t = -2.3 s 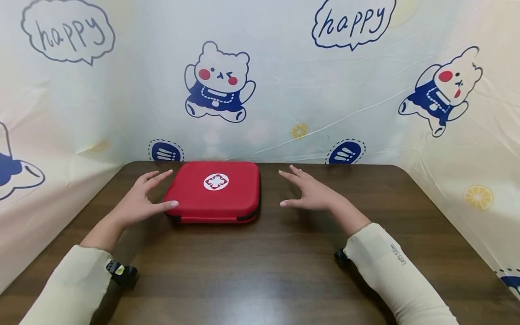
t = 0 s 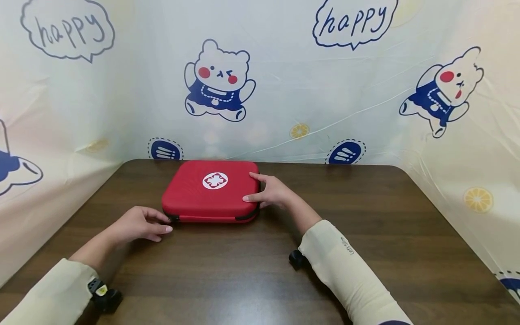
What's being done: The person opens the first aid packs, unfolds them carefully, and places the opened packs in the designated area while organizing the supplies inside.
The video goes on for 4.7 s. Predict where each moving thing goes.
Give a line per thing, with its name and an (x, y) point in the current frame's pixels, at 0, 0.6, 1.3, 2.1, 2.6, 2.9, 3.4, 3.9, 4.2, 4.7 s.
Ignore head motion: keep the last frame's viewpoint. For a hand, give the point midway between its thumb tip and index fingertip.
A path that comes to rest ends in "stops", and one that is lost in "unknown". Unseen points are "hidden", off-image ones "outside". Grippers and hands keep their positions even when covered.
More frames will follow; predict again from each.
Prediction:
left hand: (163, 228) (162, 226) (151, 221) (155, 199) (157, 202) (161, 207) (165, 215) (170, 223) stops
right hand: (239, 186) (239, 186) (239, 187) (239, 187) (244, 185) (252, 183) stops

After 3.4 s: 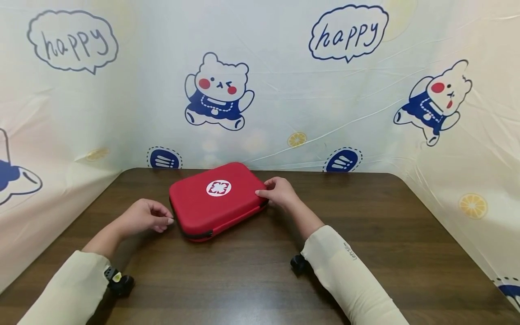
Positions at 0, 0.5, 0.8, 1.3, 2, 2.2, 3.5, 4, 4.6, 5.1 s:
left hand: (164, 223) (170, 231) (172, 234) (170, 231) (168, 227) (168, 225) (158, 210) (158, 206) (160, 213) (165, 225)

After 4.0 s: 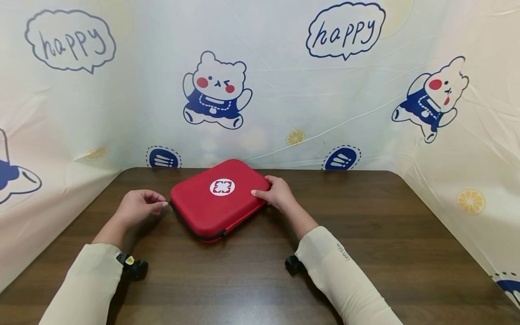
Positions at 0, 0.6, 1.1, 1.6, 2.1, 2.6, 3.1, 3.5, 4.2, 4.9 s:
left hand: (157, 204) (159, 211) (164, 224) (171, 234) (170, 235) (168, 232) (165, 224) (167, 216) (172, 208) (172, 213)

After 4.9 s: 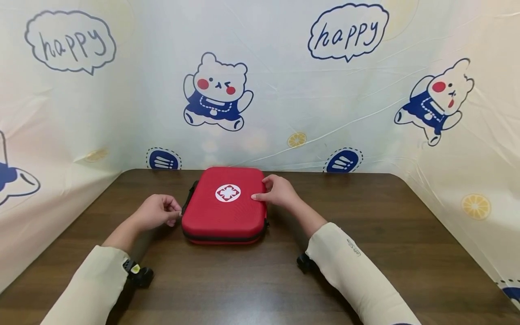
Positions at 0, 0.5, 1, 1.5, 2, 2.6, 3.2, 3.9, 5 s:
left hand: (172, 215) (172, 221) (176, 230) (179, 229) (175, 221) (171, 209) (165, 204) (167, 212) (178, 231)
right hand: (250, 190) (250, 195) (252, 196) (253, 195) (255, 195) (253, 195) (251, 195) (261, 188) (260, 183)

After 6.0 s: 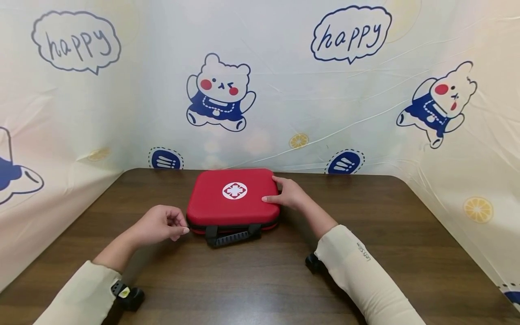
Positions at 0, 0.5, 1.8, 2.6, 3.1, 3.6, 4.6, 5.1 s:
left hand: (178, 231) (172, 228) (174, 208) (177, 203) (176, 206) (177, 218) (195, 239) (191, 238)
right hand: (261, 188) (261, 188) (260, 187) (261, 188) (264, 197) (275, 196) (267, 192) (265, 192)

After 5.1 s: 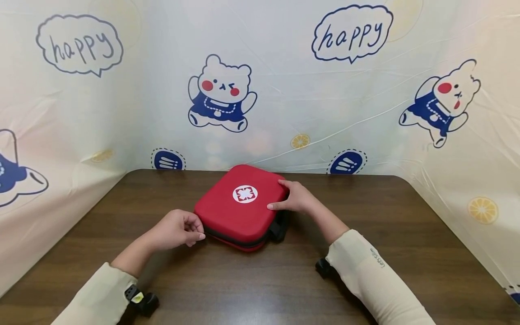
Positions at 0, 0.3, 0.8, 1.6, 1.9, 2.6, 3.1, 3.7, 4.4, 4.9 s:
left hand: (193, 238) (184, 231) (177, 222) (179, 221) (185, 228) (190, 223) (192, 224) (203, 207) (225, 225) (224, 224)
right hand: (266, 192) (266, 193) (266, 193) (266, 192) (270, 191) (271, 191) (274, 192) (287, 203) (283, 207) (282, 205)

